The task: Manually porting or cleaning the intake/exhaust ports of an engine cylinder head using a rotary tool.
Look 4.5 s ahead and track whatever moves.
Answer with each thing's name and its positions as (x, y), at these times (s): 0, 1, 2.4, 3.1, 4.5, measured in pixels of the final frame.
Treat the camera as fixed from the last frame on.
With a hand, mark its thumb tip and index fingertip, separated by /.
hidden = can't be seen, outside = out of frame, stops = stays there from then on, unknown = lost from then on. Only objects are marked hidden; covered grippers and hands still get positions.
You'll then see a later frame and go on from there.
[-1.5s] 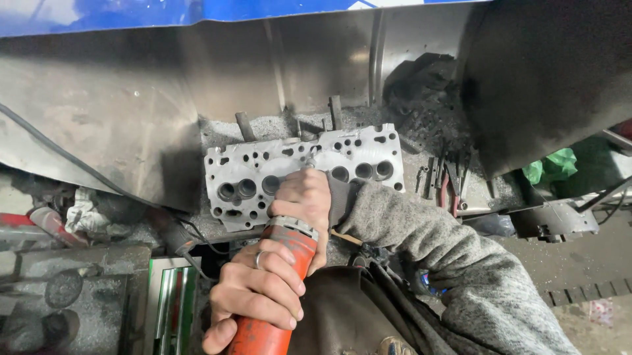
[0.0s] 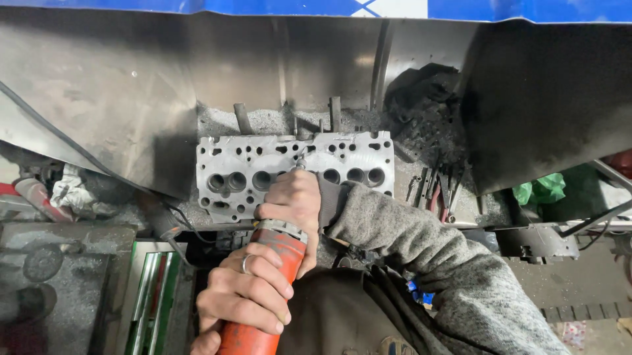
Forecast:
orange rotary die grinder: (275, 249) (247, 240) (271, 251) (285, 268) (258, 250)
left hand: (212, 350)/(274, 327) (217, 321)/(223, 316) (255, 339)/(270, 326) outside/(300, 345) (194, 347)/(256, 328)
right hand: (293, 276)/(268, 220) (261, 270)/(245, 204) (288, 274)/(268, 223) (307, 288)/(272, 236) (284, 275)/(252, 217)

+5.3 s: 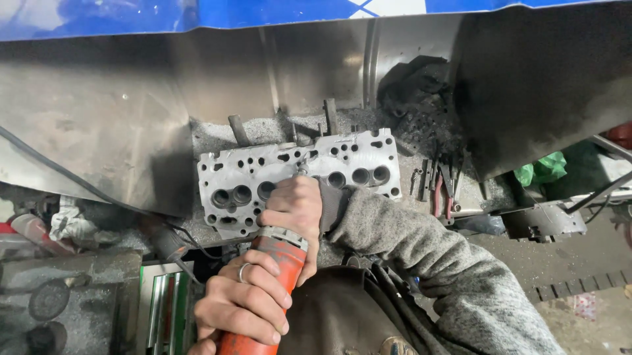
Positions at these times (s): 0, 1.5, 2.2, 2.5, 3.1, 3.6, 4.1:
orange rotary die grinder: (276, 256) (298, 277) (277, 263) (270, 259) (265, 258) (275, 265) (288, 267)
left hand: (208, 353)/(272, 337) outside/(311, 354) outside/(268, 340) outside/(254, 337) (158, 348)/(243, 333) outside/(268, 339) outside/(292, 343)
right hand: (295, 283)/(278, 225) (318, 294)/(286, 245) (293, 285)/(276, 233) (287, 282)/(272, 227) (283, 279)/(268, 225) (295, 284)/(275, 232) (312, 285)/(280, 237)

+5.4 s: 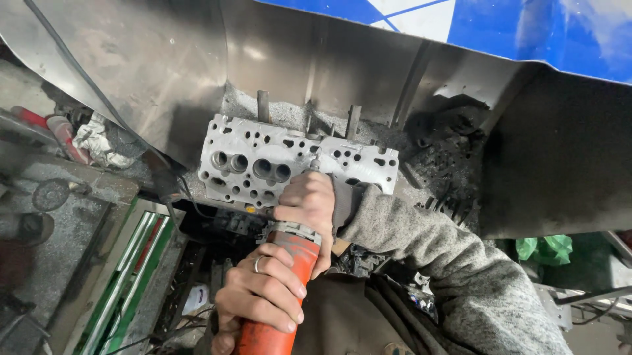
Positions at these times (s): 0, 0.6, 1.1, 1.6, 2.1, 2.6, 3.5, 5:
orange rotary die grinder: (291, 250) (287, 239) (271, 222) (261, 216) (256, 211) (260, 211) stops
left hand: (228, 345)/(288, 326) (206, 317)/(270, 310) (173, 279)/(236, 288) (198, 277)/(212, 284) (215, 274)/(214, 273) (220, 271)/(220, 269) (227, 266)/(234, 266) (220, 269)/(232, 268)
right hand: (307, 274)/(293, 218) (298, 266)/(289, 209) (277, 254)/(280, 198) (254, 239)/(262, 181) (248, 247)/(255, 180) (254, 254)/(259, 180) (257, 254)/(265, 180) (253, 250)/(262, 181)

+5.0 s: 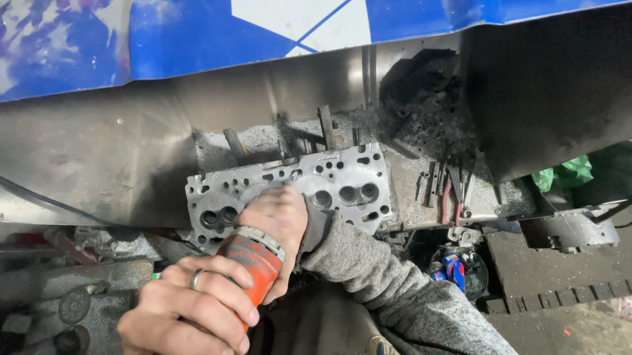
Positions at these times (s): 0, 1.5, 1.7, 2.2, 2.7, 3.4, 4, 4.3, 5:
orange rotary die grinder: (248, 264) (253, 260) (249, 260) (246, 263) (242, 268) (247, 271) (248, 280) (253, 277) (250, 287)
left hand: outside/(224, 348) outside/(224, 343) outside/(217, 346) outside/(213, 352) outside outside outside outside outside
right hand: (262, 296)/(246, 230) (260, 294)/(248, 232) (259, 296)/(246, 233) (258, 298)/(248, 232) (254, 300)/(243, 233) (261, 302)/(245, 241) (263, 305)/(251, 241) (269, 301)/(247, 238) (272, 304)/(248, 244)

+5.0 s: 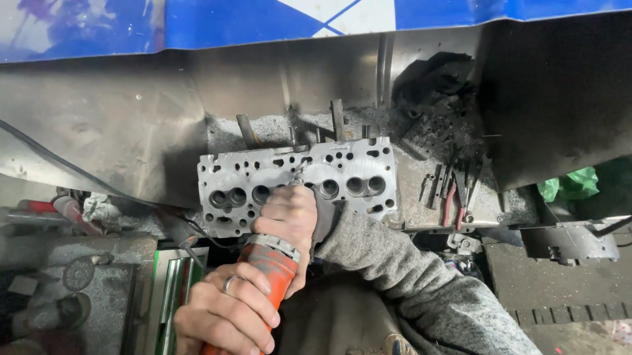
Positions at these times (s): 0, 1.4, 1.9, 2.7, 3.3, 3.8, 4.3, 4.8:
orange rotary die grinder: (266, 267) (276, 239) (268, 277) (245, 281) (253, 282) (252, 277) (238, 273) (233, 271)
left hand: (251, 354)/(250, 348) (249, 332)/(262, 324) (258, 352)/(255, 352) outside outside/(253, 353) outside/(247, 348) outside/(228, 345) outside/(223, 342)
right hand: (284, 287)/(263, 225) (281, 279)/(271, 213) (284, 304)/(257, 237) (271, 300)/(251, 242) (280, 289)/(261, 239) (274, 293)/(256, 241) (259, 290)/(249, 236) (254, 289)/(248, 236)

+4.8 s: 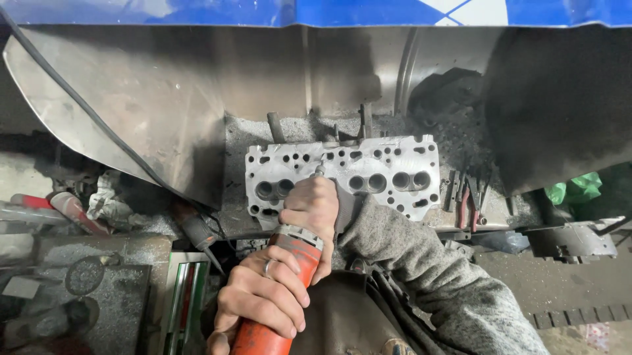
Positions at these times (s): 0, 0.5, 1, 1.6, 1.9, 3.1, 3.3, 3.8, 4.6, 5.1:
orange rotary die grinder: (291, 255) (300, 254) (303, 256) (285, 249) (276, 249) (302, 248) (292, 244) (289, 247) (285, 243) (300, 260)
left hand: outside/(288, 329) (238, 351)/(300, 328) (291, 344)/(306, 332) (211, 340)/(273, 327) (199, 333)/(263, 324) (264, 343)/(288, 327) (235, 332)/(275, 321) (190, 339)/(270, 321) (242, 331)/(267, 324) (287, 343)/(295, 340)
right hand: (306, 277)/(300, 222) (317, 279)/(305, 224) (322, 280)/(306, 224) (299, 275)/(290, 217) (291, 275)/(285, 215) (307, 272)/(301, 214) (303, 271)/(296, 215) (302, 271)/(297, 215) (299, 272)/(293, 214) (315, 285)/(305, 223)

